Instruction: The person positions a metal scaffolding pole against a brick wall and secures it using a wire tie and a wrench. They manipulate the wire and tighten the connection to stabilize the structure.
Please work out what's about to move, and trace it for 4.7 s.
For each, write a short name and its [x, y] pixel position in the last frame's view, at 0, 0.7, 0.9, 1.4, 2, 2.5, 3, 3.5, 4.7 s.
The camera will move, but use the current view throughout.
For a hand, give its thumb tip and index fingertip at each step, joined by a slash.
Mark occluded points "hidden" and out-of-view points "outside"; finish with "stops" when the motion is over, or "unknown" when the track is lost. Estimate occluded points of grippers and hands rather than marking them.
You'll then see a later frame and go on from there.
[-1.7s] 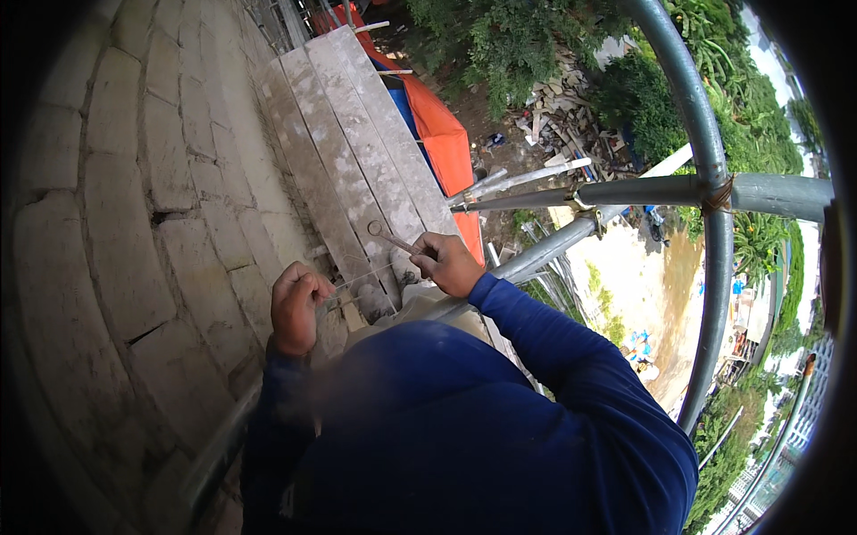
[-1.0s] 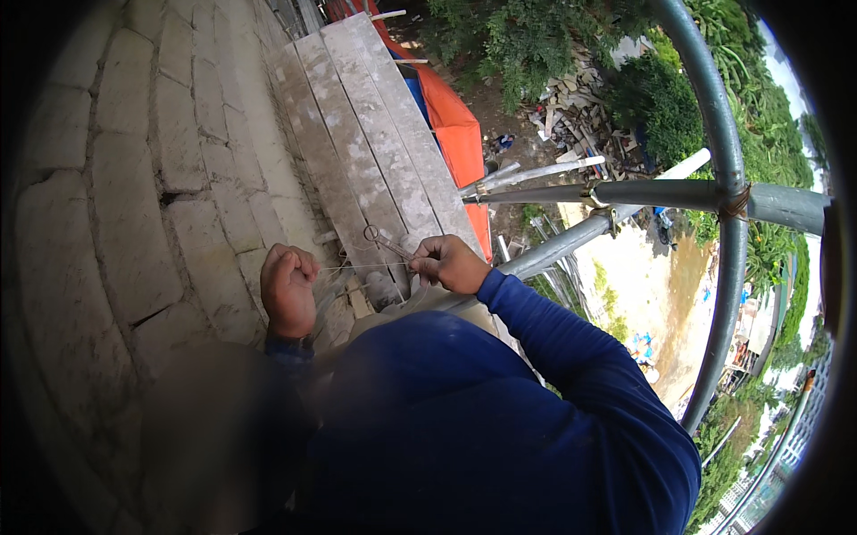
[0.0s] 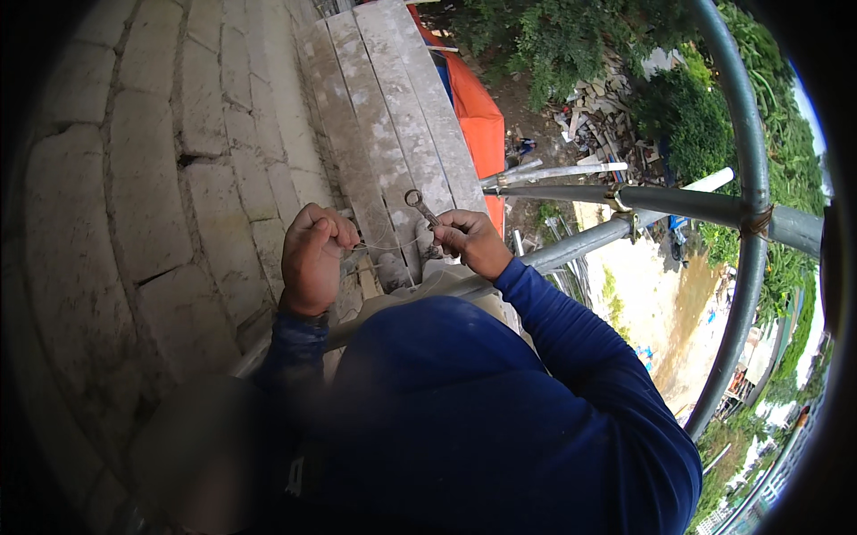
metal combination wrench: [434, 222] [442, 224] [446, 225] [440, 223] [431, 227] [433, 232] [428, 233] [427, 230] [416, 211]
thin tie wire: [391, 247] [388, 230] [390, 222] [385, 220] [378, 224] [378, 230] [371, 230] [369, 224] [356, 230]
left hand: [321, 220]/[326, 233] [312, 210]/[317, 224] [309, 210]/[315, 223] [303, 207]/[310, 223] [295, 206]/[302, 221] [295, 204]/[303, 219] [287, 203]/[295, 218] [285, 200]/[292, 215] [277, 220]/[288, 218]
right hand: [436, 232]/[434, 237] [442, 219]/[437, 226] [440, 218]/[437, 225] [438, 215]/[435, 220] [423, 227]/[424, 236] [423, 231]/[423, 235] [415, 238]/[415, 234] [412, 237]/[415, 232] [408, 215]/[415, 227]

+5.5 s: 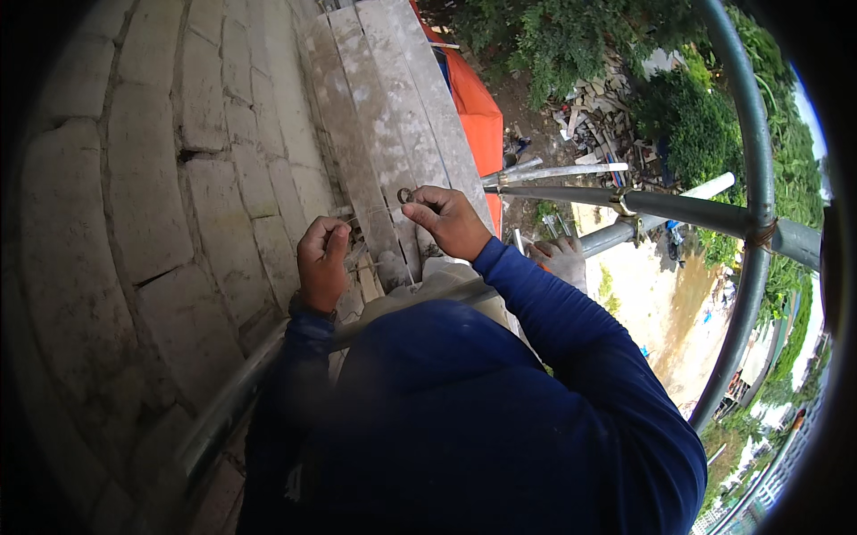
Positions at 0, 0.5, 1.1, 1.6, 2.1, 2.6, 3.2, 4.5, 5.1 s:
metal combination wrench: [419, 203] [396, 218] [377, 249] [369, 255] [369, 236] [382, 222] [380, 249] [479, 142] [406, 205]
thin tie wire: [374, 214] [366, 229] [349, 261] [347, 264] [356, 251] [373, 244] [343, 268] [400, 217] [363, 256]
left hand: [344, 225]/[350, 233] [344, 236]/[348, 245] [333, 250]/[347, 256] [333, 249]/[351, 268] [346, 253]/[357, 278] [367, 287]/[368, 290] [324, 288]/[342, 313] [315, 332]/[326, 335] [286, 344]/[316, 329]
right hand: [404, 210]/[412, 214] [386, 223]/[395, 234] [360, 261]/[370, 253] [367, 261]/[358, 253] [365, 240]/[355, 225] [379, 226]/[376, 218] [357, 234]/[351, 233] [488, 97]/[486, 102] [398, 199]/[399, 199]

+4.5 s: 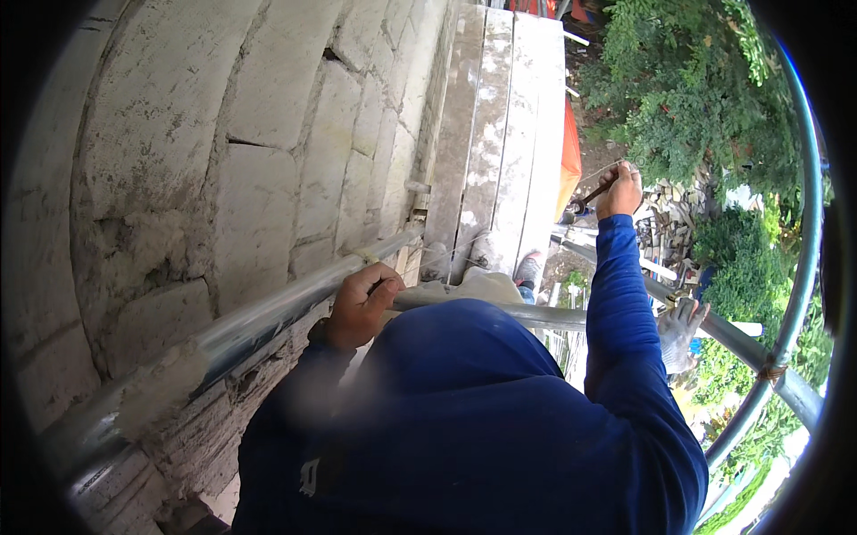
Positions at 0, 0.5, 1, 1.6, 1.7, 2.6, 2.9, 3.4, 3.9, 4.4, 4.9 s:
metal combination wrench: [593, 194] [502, 213] hidden hidden hidden hidden hidden hidden hidden hidden hidden
thin tie wire: [516, 221] [468, 236] [472, 229] [482, 209] [481, 208] [499, 204] [483, 184] [469, 191] [471, 193] [467, 195] [479, 205]
left hand: [398, 281]/[403, 289] [441, 276]/[465, 277] [465, 237]/[479, 235] [461, 237]/[470, 242] [460, 234]/[469, 240] [462, 228]/[474, 238] [420, 195]/[434, 205] [390, 173]/[407, 177] [390, 173]/[405, 178] [421, 187]/[434, 196] [452, 204]/[458, 215]
right hand: [619, 162]/[616, 166] [498, 203]/[497, 204] [476, 213]/[468, 226] [513, 165]/[503, 164] [532, 154]/[523, 153] [571, 180]/[566, 177] [541, 183]/[538, 181] [511, 192]/[508, 191] [503, 194]/[499, 190] [505, 197]/[504, 200] [513, 206]/[509, 209]

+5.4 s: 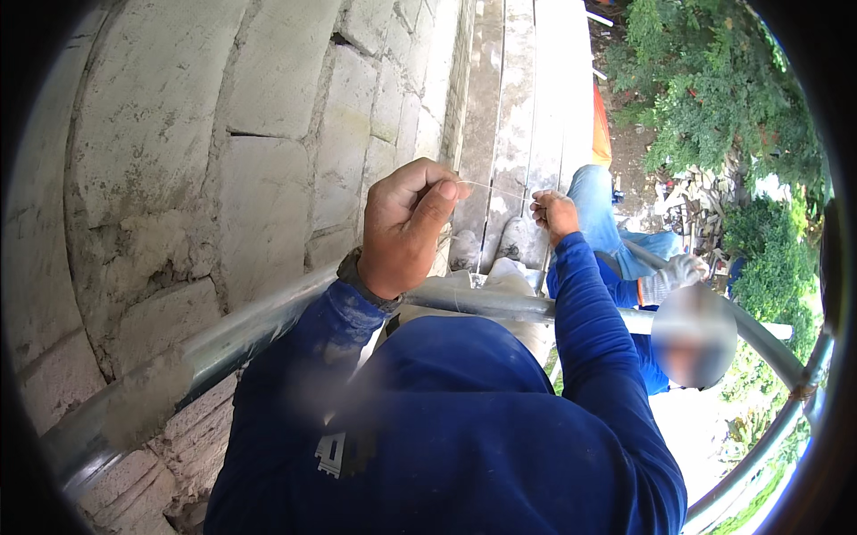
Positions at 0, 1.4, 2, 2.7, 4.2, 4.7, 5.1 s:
thin tie wire: [497, 190] [499, 186] [553, 168] [548, 140] [538, 175] [530, 168] [516, 148]
left hand: [452, 183]/[460, 197] [495, 189]/[501, 163] [495, 171]/[493, 185] [459, 122]/[470, 144] [501, 170]/[508, 184] [507, 158]/[515, 179] [487, 162]/[498, 189]
right hand: [539, 196]/[532, 196] [523, 187]/[503, 188] [618, 152]/[608, 157] [609, 152]/[604, 156] [565, 168]/[561, 176] [553, 191]/[543, 195] [500, 201]/[469, 209]

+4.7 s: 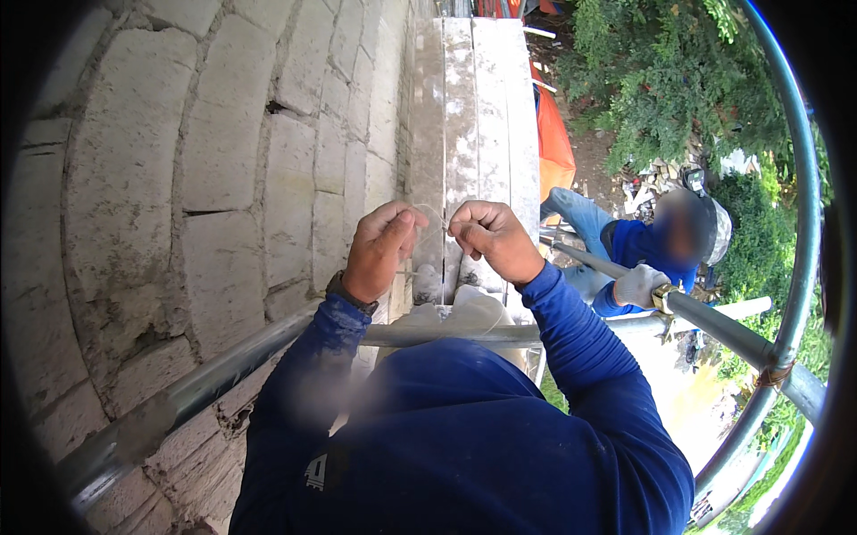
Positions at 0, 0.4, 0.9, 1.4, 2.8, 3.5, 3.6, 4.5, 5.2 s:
metal combination wrench: hidden hidden hidden hidden [411, 280] [416, 312] [417, 316] [402, 305] [405, 313]
thin tie wire: [435, 214] [426, 196] [402, 242] [421, 276] [414, 329] [414, 337] [418, 340] [412, 349] [411, 352]
left hand: [408, 211]/[422, 227] [384, 221]/[401, 241] [340, 271]/[354, 303] [328, 354]/[345, 370] [386, 344]/[386, 353] [388, 343]/[385, 350] [390, 343]/[387, 349] [399, 349]/[395, 349] [400, 349]/[397, 347]
right hand: [462, 230]/[453, 236] [423, 244]/[402, 253] [464, 184]/[441, 191] [492, 148]/[492, 147] [449, 310]/[432, 302] [448, 336]/[426, 307] [447, 340]/[426, 310] [437, 351]/[421, 319] [445, 362]/[426, 329]

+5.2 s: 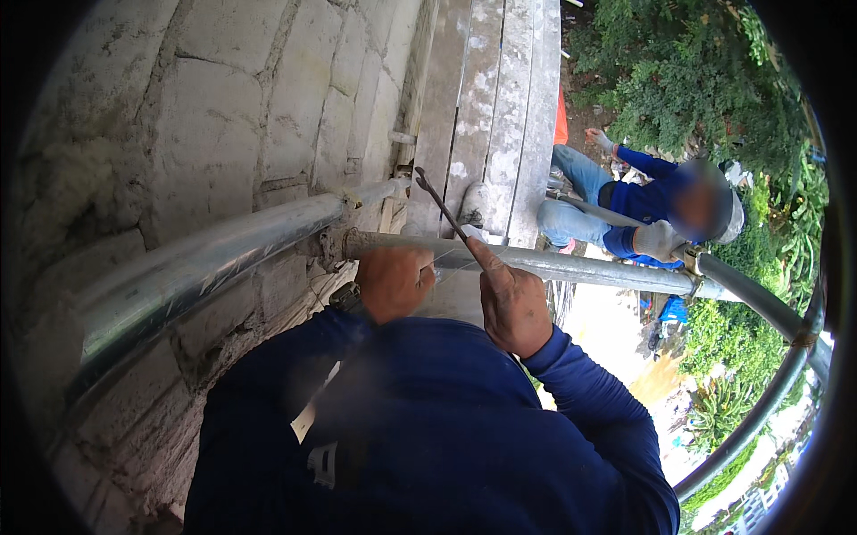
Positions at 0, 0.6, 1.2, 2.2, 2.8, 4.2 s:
metal combination wrench: [450, 218] [452, 231] [454, 238] [544, 169] [541, 125] [539, 84]
thin tie wire: [447, 272] [446, 270] [449, 273] [475, 236] [492, 225] [470, 150]
left hand: [429, 268]/[423, 266] [430, 269]/[422, 269] [430, 267]/[423, 269] [414, 218]/[418, 244] [461, 152]/[452, 187] [398, 160]/[415, 167]
right hand: [492, 287]/[478, 240] [487, 289]/[474, 249] [484, 293]/[476, 256] [553, 213]/[542, 231] [542, 182]/[531, 213] [536, 126]/[539, 131]

